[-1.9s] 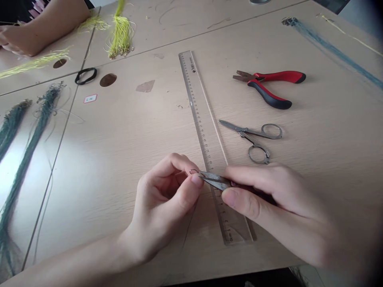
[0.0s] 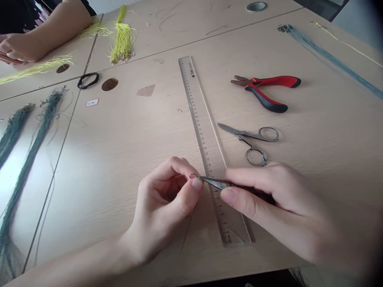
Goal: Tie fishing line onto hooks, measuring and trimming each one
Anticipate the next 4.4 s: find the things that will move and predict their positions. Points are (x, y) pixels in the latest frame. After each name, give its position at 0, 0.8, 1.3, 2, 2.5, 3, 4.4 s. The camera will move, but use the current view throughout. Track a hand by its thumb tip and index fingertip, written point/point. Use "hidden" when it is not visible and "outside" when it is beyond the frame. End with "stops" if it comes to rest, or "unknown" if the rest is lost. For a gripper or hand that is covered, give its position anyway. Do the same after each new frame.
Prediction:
pink thread snips: (230, 186) (257, 181) (272, 222) (250, 167) (307, 83) (308, 102) (323, 126)
right hand: (216, 185)/(235, 209) (234, 190)/(277, 213) (237, 225)/(260, 231) (233, 171)/(256, 187) (293, 96)/(299, 99) (295, 111)/(304, 114) (206, 180)/(205, 187)

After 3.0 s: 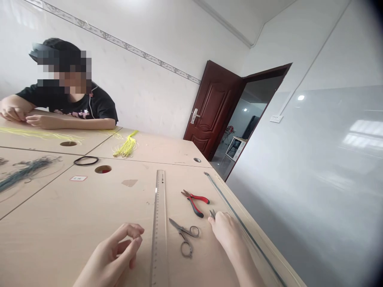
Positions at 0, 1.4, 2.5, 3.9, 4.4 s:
pink thread snips: (214, 215) (219, 226) stops
clear plastic ruler: (160, 223) (160, 223) (160, 223) outside (226, 200)
small fishing hook with line: hidden (153, 254) (154, 254) (141, 237) (146, 242)
left hand: (147, 236)/(139, 251) (155, 256)/(151, 272) (154, 257)/(150, 272) (145, 238)/(143, 254) (150, 243)/(147, 260)
right hand: (212, 220)/(216, 222) (157, 256)/(155, 261) (160, 257)/(158, 267) outside (177, 244)/(183, 227)

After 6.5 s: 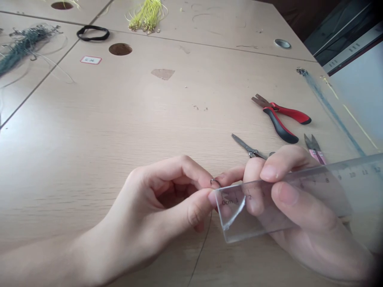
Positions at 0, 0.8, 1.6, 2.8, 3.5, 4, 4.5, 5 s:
clear plastic ruler: (311, 195) (312, 194) (313, 194) (314, 195) (315, 195) (314, 195) (321, 194) (272, 144)
small fishing hook with line: (214, 183) (214, 183) (215, 184) (214, 185) (214, 185) (214, 185) (214, 185) (203, 177)
left hand: (230, 198)/(212, 205) (230, 200)/(216, 208) (235, 200)/(215, 213) (226, 196)/(219, 213) (240, 202)/(222, 214) (236, 204)/(218, 216) (233, 198)/(215, 208) (223, 177)/(204, 196)
right hand: (270, 179)/(286, 187) (279, 185)/(297, 190) (282, 185)/(294, 189) (281, 185)/(292, 189) (279, 185)/(286, 189) (278, 186)/(289, 191) (287, 181)/(283, 190) (260, 156)/(265, 185)

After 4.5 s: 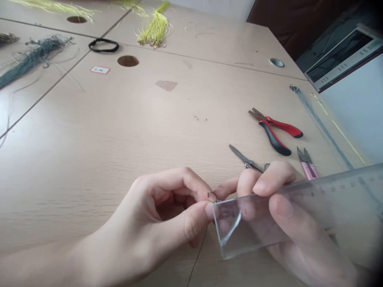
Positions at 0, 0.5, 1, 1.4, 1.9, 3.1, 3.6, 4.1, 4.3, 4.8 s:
clear plastic ruler: (308, 207) (266, 156) (214, 158) (220, 153) stops
small fishing hook with line: (211, 195) (202, 187) (199, 182) (216, 188) (218, 209) (269, 137) (286, 126) (232, 187) (220, 198) (228, 205)
left hand: (229, 209)/(212, 218) (219, 188)/(201, 206) (218, 188)/(195, 199) (216, 197)/(210, 211) (220, 211)/(210, 225) outside unknown
right hand: (277, 194)/(273, 203) (255, 168)/(260, 196) (218, 184)/(248, 212) (221, 173)/(219, 181) (227, 215)/(225, 221) (271, 139)/(273, 150) (292, 128)/(288, 139) (238, 188)/(238, 196) (229, 199)/(231, 207) (238, 210)/(245, 225)

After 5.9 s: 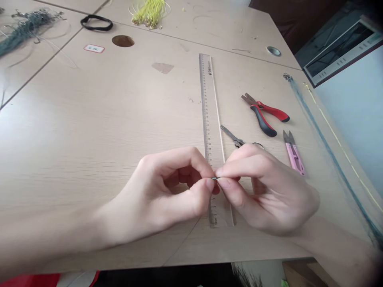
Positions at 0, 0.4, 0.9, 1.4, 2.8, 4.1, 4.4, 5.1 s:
right hand: (221, 179)/(220, 190) (218, 166)/(223, 191) (214, 174)/(225, 188) (215, 177)/(227, 189) (221, 182)/(220, 189) stops

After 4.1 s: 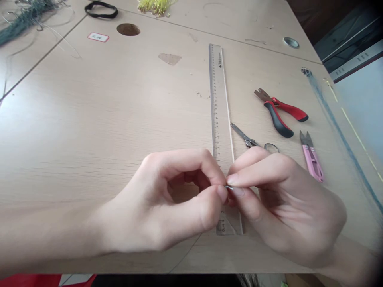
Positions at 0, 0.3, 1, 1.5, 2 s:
right hand: (234, 187)/(234, 199) (234, 188)/(234, 200) (233, 189)/(233, 201) (230, 192)/(227, 205) (228, 191)/(225, 206)

